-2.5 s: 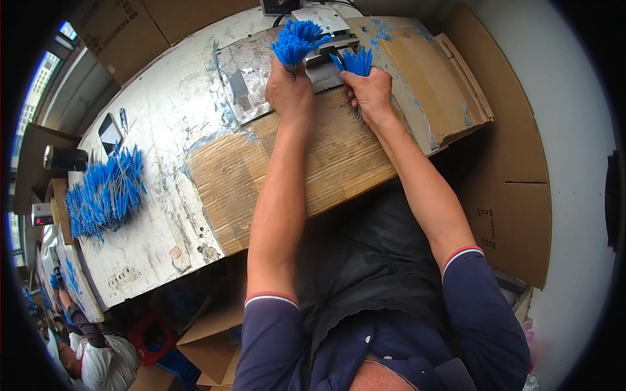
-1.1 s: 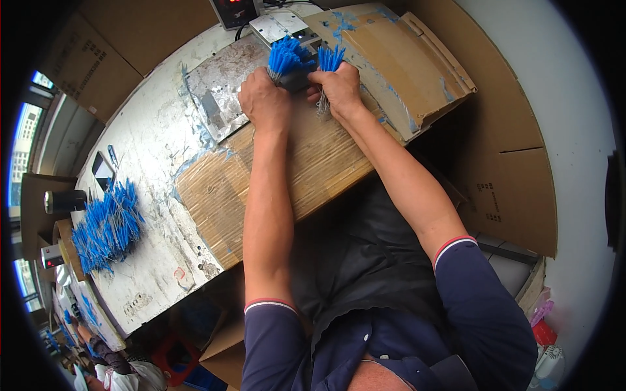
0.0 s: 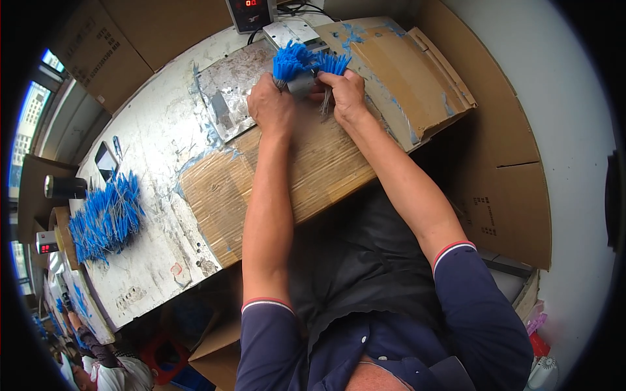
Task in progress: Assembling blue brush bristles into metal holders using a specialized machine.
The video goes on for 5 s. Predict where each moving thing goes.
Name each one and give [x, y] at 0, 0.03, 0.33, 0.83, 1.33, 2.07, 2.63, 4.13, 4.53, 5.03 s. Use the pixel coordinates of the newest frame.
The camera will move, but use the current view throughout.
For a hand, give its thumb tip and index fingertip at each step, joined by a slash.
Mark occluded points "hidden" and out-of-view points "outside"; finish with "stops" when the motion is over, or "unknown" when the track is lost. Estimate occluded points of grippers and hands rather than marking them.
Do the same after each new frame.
large bundle of blue wire-stem brushes: [291, 63] [291, 63] [294, 62] [278, 59] [271, 60] [275, 57] [293, 60] [298, 60] stops
small bundle of blue wire-stem brushes: [333, 67] [333, 68] [336, 70] [329, 70] [328, 69] [327, 66] [336, 70] [349, 67] [350, 60] [341, 57]
left hand: [280, 85]/[274, 83] [280, 85]/[275, 83] [280, 83]/[276, 79] [268, 85]/[265, 82] [273, 73]/[264, 72] [273, 76]/[266, 74] [285, 77]/[276, 77] [280, 85]/[279, 79] [290, 76]/[288, 73] [285, 75]/[282, 75]
right hand: [316, 72]/[320, 71] [316, 73]/[320, 72] [318, 77]/[323, 73] [316, 81]/[320, 83] [316, 80]/[319, 85] [314, 74]/[318, 78] [318, 77]/[321, 81] [330, 66]/[330, 71] [334, 66]/[330, 65] [324, 64]/[327, 70]

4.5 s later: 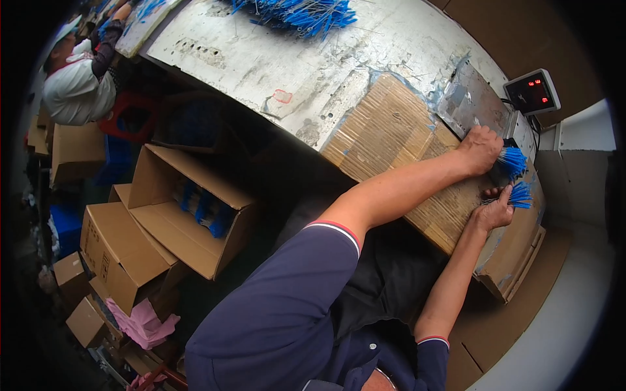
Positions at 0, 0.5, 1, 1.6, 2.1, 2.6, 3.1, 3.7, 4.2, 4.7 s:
large bundle of blue wire-stem brushes: [511, 161] [509, 157] [502, 161] [481, 108] [488, 119] [502, 138] [503, 147] [502, 137] [505, 143] [505, 153]
small bundle of blue wire-stem brushes: [517, 196] [515, 187] [512, 188] [509, 179] [511, 176] [512, 179] [511, 184] [510, 183] [511, 178] [510, 188]
left hand: [492, 150]/[494, 147] [492, 146]/[491, 143] [486, 146]/[485, 144] [476, 119]/[475, 113] [480, 130]/[480, 121] [487, 137]/[484, 136] [486, 144]/[486, 141] [486, 136]/[483, 134] [489, 139]/[485, 138] [486, 148]/[486, 146]
right hand: [509, 185]/[508, 181] [507, 175]/[502, 179] [501, 172]/[498, 178] [495, 171]/[499, 176] [497, 169]/[499, 174] [497, 167]/[501, 173] [501, 176]/[502, 177] [498, 176]/[501, 179] [499, 169]/[502, 172] [499, 178]/[503, 179]

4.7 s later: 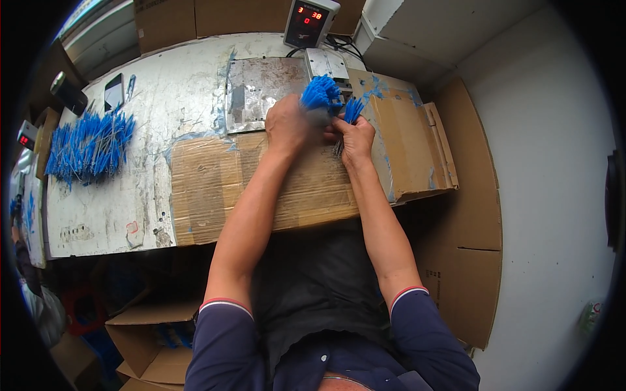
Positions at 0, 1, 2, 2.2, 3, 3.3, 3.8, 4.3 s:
large bundle of blue wire-stem brushes: [319, 94] [310, 89] [310, 87] [298, 83] [316, 93] [321, 97] [304, 85] [318, 93]
left hand: [300, 109]/[298, 107] [291, 103]/[289, 100] [290, 103]/[288, 103] [287, 97]/[283, 101] [295, 107]/[295, 104] [295, 112]/[299, 105] [289, 102]/[287, 101] [297, 108]/[297, 104]

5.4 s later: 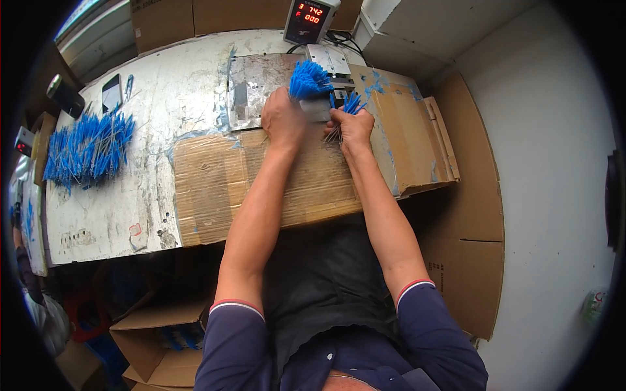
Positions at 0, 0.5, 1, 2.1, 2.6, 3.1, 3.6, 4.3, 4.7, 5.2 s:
large bundle of blue wire-stem brushes: [309, 81] [312, 83] [319, 88] [301, 76] [317, 85] [321, 88] [300, 77] [318, 86] [322, 91] [307, 80]

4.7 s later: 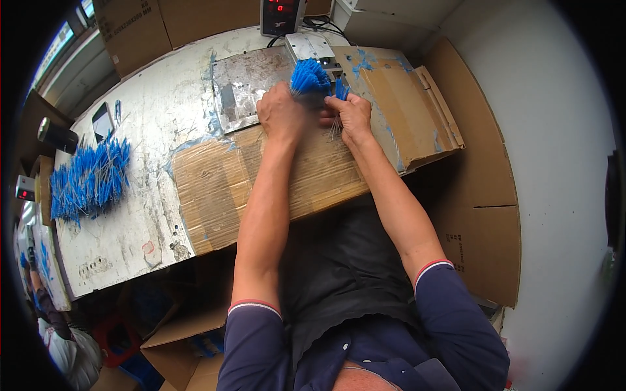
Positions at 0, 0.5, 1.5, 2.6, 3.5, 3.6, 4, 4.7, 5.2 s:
large bundle of blue wire-stem brushes: [309, 78] [292, 71] [311, 79] [306, 76] [294, 71] [293, 70] [305, 76] [301, 74] [293, 70]
small bundle of blue wire-stem brushes: [340, 93] [340, 85] [342, 97] [336, 92] [333, 87] [333, 85] [334, 90] [336, 96] [331, 84]
right hand: [325, 99]/[330, 98] [323, 93]/[330, 91] [328, 101]/[332, 102] [327, 94]/[328, 97] [321, 94]/[327, 92] [319, 89]/[324, 88] [325, 89]/[326, 90] [321, 98]/[328, 97] [315, 87]/[321, 88]

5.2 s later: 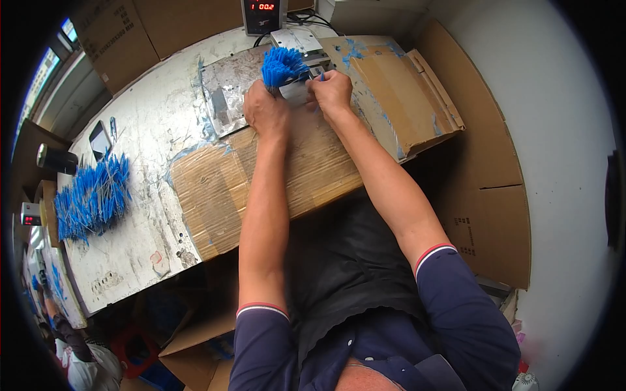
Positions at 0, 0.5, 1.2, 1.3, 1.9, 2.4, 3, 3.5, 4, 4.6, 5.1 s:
large bundle of blue wire-stem brushes: [282, 67] [297, 74] [284, 68] [274, 66] [262, 68] [262, 68] [272, 68] [298, 73] [297, 75] [267, 69] [269, 69]
single blue wire-stem brush: hidden hidden [319, 89] [318, 89] [312, 98] [311, 82] [310, 79] hidden hidden hidden hidden
single blue wire-stem brush: hidden hidden hidden hidden hidden hidden hidden hidden hidden [316, 91] [310, 80]
left hand: [273, 89]/[268, 88] [278, 93]/[277, 90] [271, 91]/[267, 88] [267, 90]/[264, 89] [266, 78]/[260, 74] [267, 81]/[262, 77] [269, 85]/[265, 81] [279, 92]/[279, 86] [282, 92]/[277, 91] [269, 79]/[262, 78] [269, 87]/[264, 84]
right hand: [306, 82]/[312, 82] [323, 92]/[334, 86] [327, 101]/[331, 102] [322, 100]/[325, 102] [319, 107]/[325, 104] [317, 88]/[318, 88] [314, 86]/[316, 85] [314, 112]/[323, 110] [336, 119]/[344, 117] [325, 100]/[327, 102] [315, 90]/[316, 92]

